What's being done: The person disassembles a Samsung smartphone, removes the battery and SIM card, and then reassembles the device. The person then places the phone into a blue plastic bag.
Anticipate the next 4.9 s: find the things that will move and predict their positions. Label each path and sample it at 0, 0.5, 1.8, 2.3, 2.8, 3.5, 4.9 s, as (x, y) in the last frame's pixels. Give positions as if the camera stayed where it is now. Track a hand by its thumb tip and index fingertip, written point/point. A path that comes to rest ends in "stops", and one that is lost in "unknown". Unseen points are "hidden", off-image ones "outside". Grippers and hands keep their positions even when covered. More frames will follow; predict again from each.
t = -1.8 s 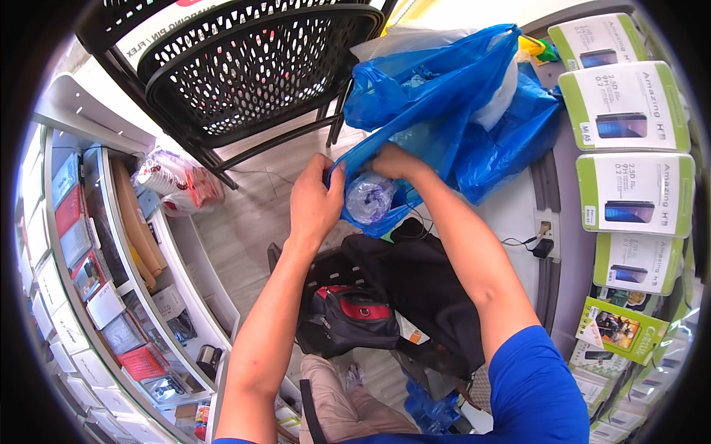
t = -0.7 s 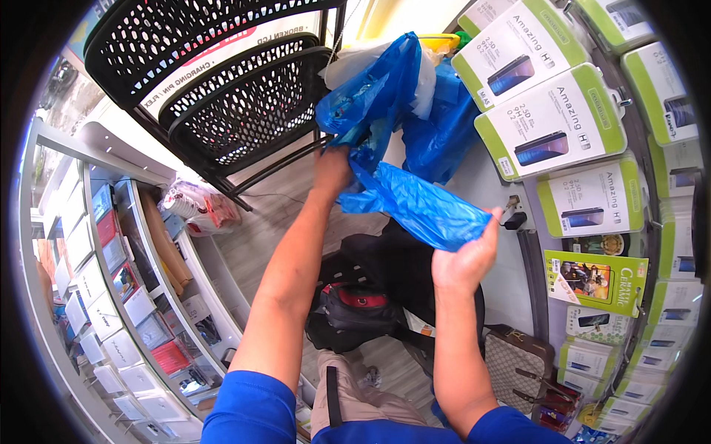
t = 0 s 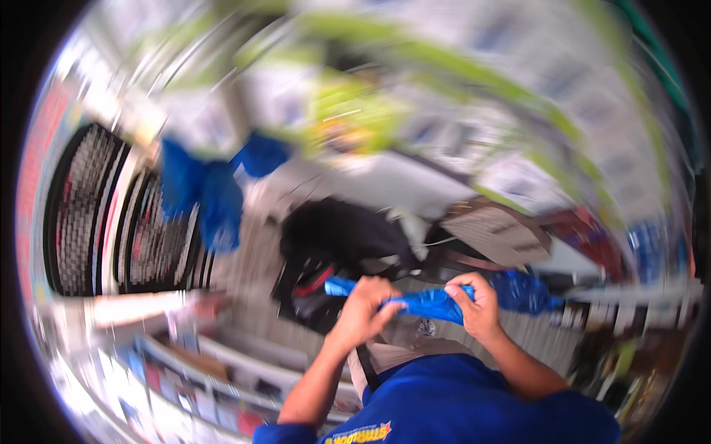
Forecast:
small blue plastic bag: (422, 302) (572, 361) (596, 438) (600, 422) (600, 424) (588, 422) (579, 438)
left hand: (403, 308)/(396, 304) (593, 333)/(579, 329) (599, 432)/(593, 435) (601, 418)/(596, 422) (606, 422)/(604, 424) (598, 424)/(595, 424) (590, 424)/(587, 429)
right hand: (444, 289)/(449, 282) (589, 352)/(592, 340) (600, 426)/(596, 435) (599, 429)/(597, 430) (597, 422)/(591, 437) outside (575, 434)/(571, 439)

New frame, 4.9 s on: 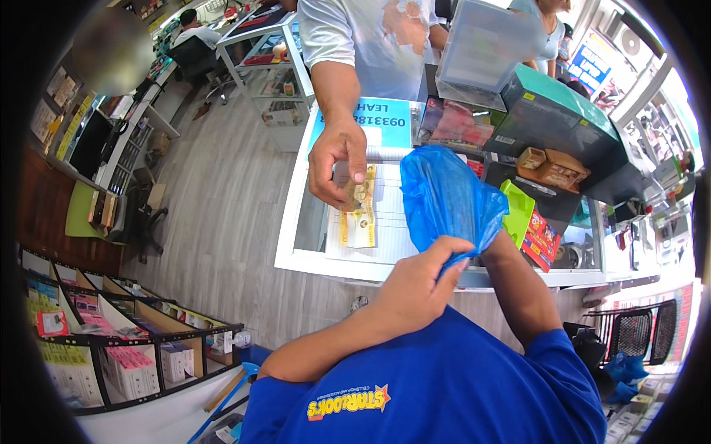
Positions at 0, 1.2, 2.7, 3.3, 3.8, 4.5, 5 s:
small blue plastic bag: (450, 205) (411, 210) (443, 203) (444, 199) (448, 215) (465, 209) (448, 219)
white and green phone box: hidden (645, 231) (499, 257) (475, 239) (455, 224) (460, 221) (462, 220)
lime green plastic tray: (515, 211) (515, 211) (515, 211) (515, 211) (511, 206) (439, 199) (451, 208)
left hand: (460, 267)/(465, 250) (374, 245)/(332, 218) (413, 236)/(392, 226) (436, 243)/(426, 235) (400, 203)/(391, 192) (441, 226)/(427, 215) (406, 221)/(395, 213)
right hand: (423, 211)/(420, 191) (648, 236)/(643, 238) (520, 261)/(523, 245) (410, 233)/(410, 213) (490, 228)/(510, 194) (419, 229)/(423, 212) (531, 247)/(538, 226)

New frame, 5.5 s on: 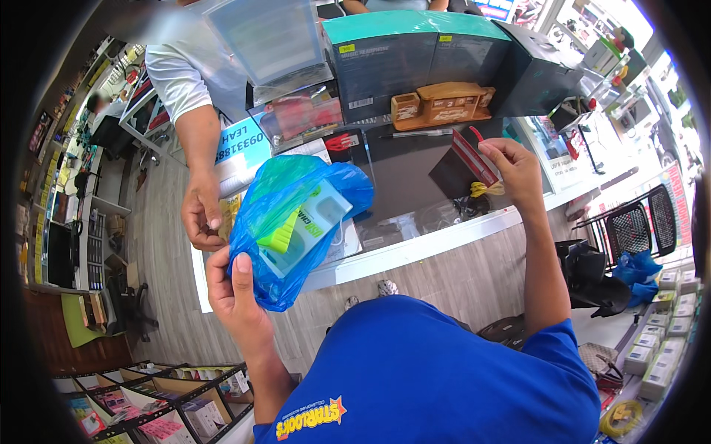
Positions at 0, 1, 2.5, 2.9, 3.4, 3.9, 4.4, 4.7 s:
small blue plastic bag: (294, 225) (295, 227) (285, 203) (285, 173) (318, 176) (326, 179) (333, 182) (324, 152)
white and green phone box: (311, 225) (306, 225) (293, 234) hidden hidden hidden hidden hidden
lime green plastic tray: (282, 230) (277, 223) (256, 238) (268, 182) hidden hidden hidden hidden
red SIM card pack: (475, 158) (450, 184) (234, 230) hidden hidden hidden hidden (218, 187)
white earphones: hidden hidden hidden (337, 213) (328, 181) (315, 201) hidden hidden
left hand: (239, 258)/(237, 248) (233, 254)/(235, 245) (197, 223)/(196, 209) (154, 176)/(168, 163) (321, 194)/(329, 172) (300, 181)/(316, 173) (289, 185)/(292, 174) (203, 184)/(198, 179)
right hand: (482, 150)/(480, 149) (466, 192)/(462, 153) (302, 260)/(263, 183) (374, 169)/(350, 151) (363, 155)/(360, 143) (386, 178)/(379, 169) (370, 141)/(359, 131) (283, 78)/(288, 71)

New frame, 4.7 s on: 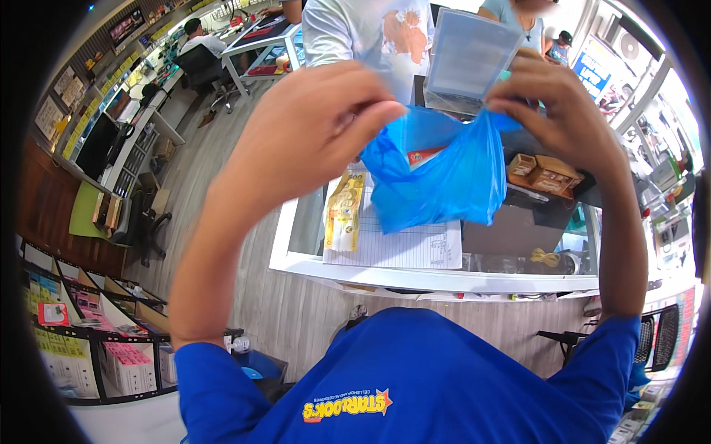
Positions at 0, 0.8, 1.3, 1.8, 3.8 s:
small blue plastic bag: (435, 172) (320, 79) (404, 15) hidden hidden
yellow banknote: (344, 211) (310, 190) (310, 209) hidden (514, 230)
black smartphone: hidden (656, 258) (628, 247) (642, 266) (565, 241)
left hand: (386, 146)/(372, 139) (303, 193)/(310, 192) (312, 210)/(306, 202) (351, 201)/(341, 198) (597, 412)/(625, 386)
right hand: (499, 107)/(501, 103) (417, 118)/(417, 107) (621, 251)/(628, 264) (641, 264)/(636, 255) (563, 271)/(544, 225)

